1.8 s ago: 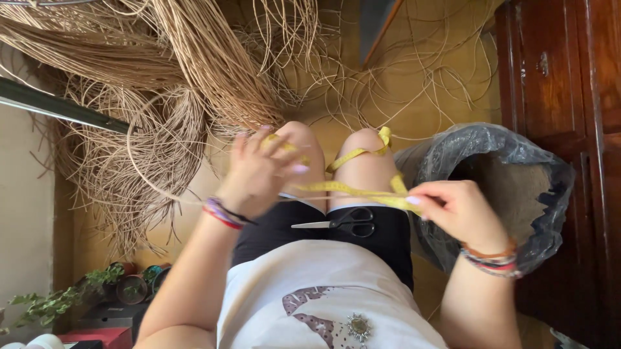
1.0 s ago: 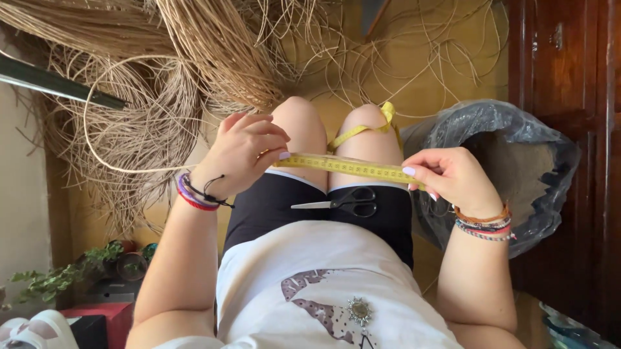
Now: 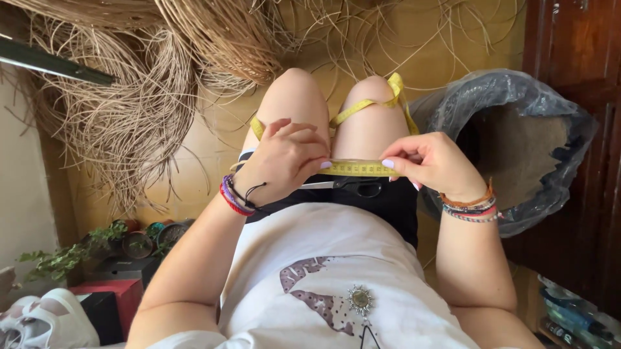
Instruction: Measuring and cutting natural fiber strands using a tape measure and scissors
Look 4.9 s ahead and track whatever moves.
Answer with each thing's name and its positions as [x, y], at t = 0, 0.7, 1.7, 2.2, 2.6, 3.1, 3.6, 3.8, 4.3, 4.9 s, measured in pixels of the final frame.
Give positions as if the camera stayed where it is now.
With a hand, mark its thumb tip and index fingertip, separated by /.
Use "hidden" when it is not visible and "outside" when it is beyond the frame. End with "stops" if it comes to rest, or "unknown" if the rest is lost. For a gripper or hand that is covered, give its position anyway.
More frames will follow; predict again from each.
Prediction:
black-handled scissors: [345, 184] [345, 184] [378, 175] [371, 175] [357, 177] [346, 183] stops
tan fiber strand: [354, 160] [271, 177] [353, 133] [356, 163] [315, 107] [342, 131] [289, 73] [292, 91] [272, 103] [374, 92]
tan fiber strand: hidden hidden hidden hidden [395, 145] [376, 147] [387, 112] [390, 102] [363, 139] [352, 145]
left hand: [326, 163]/[325, 161] [352, 167]/[353, 164] [331, 144]/[333, 151] [351, 169]/[340, 189] [312, 116]/[311, 135] [342, 139]/[339, 156] [318, 96]/[326, 90] [361, 119]/[360, 132] [361, 126]/[359, 128] [303, 108]/[286, 48]
right hand: [388, 163]/[380, 161] [359, 165]/[361, 164] [383, 216]/[372, 184] [362, 198]/[362, 189] [367, 195]/[359, 151] [362, 155]/[379, 125] [397, 132]/[384, 132] [398, 122]/[387, 125] [379, 144]/[371, 149] [423, 158]/[421, 156]

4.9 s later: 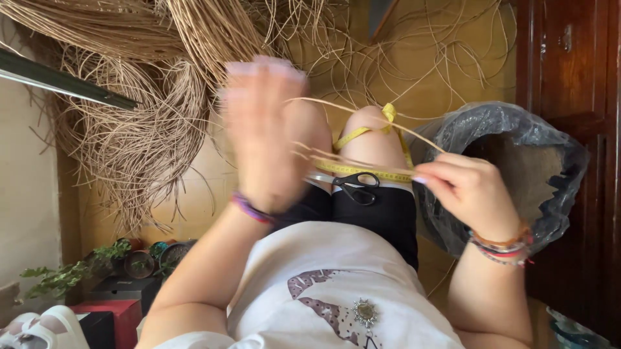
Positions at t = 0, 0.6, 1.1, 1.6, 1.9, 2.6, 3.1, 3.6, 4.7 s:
tan fiber strand: [374, 116] [399, 120] [403, 139] [406, 146] [289, 185] [405, 158] [404, 164] [401, 176] [388, 167]
tan fiber strand: [354, 163] [397, 151] [372, 133] [376, 140] [279, 184] [375, 153] [379, 159] [387, 175] [368, 163]
left hand: [310, 128]/[297, 76] [307, 160]/[296, 107] [276, 138]/[284, 138] [273, 136]/[283, 136] [411, 203]/[407, 171] [325, 150]/[317, 156] [370, 149]/[348, 178] [352, 178]/[366, 176] [312, 164]/[327, 165]
right hand: [419, 176]/[417, 174] [462, 170]/[460, 169] [498, 172]/[498, 172] [502, 175]/[503, 175] [412, 184]/[412, 185] [476, 178]/[473, 177] [457, 182]/[456, 178] [439, 190]/[438, 185] [440, 187]/[440, 185]

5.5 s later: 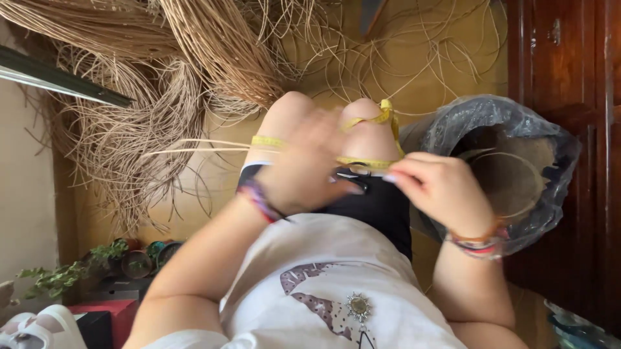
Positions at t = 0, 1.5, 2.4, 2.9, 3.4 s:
black-handled scissors: [347, 176] [347, 176] [340, 173] [366, 185] [359, 171]
tan fiber strand: [218, 142] [362, 169] [366, 136] [359, 119] [383, 147]
tan fiber strand: [213, 150] [355, 170] [352, 139] [345, 124] [373, 153]
left hand: [355, 194]/[356, 127] [343, 173]/[338, 176] [328, 155]/[324, 169] [313, 142]/[317, 158] [352, 169]/[346, 190]
right hand: [393, 175]/[391, 175] [386, 172]/[385, 179] [352, 185]/[354, 172] [378, 212]/[373, 186] [356, 208]/[361, 191]

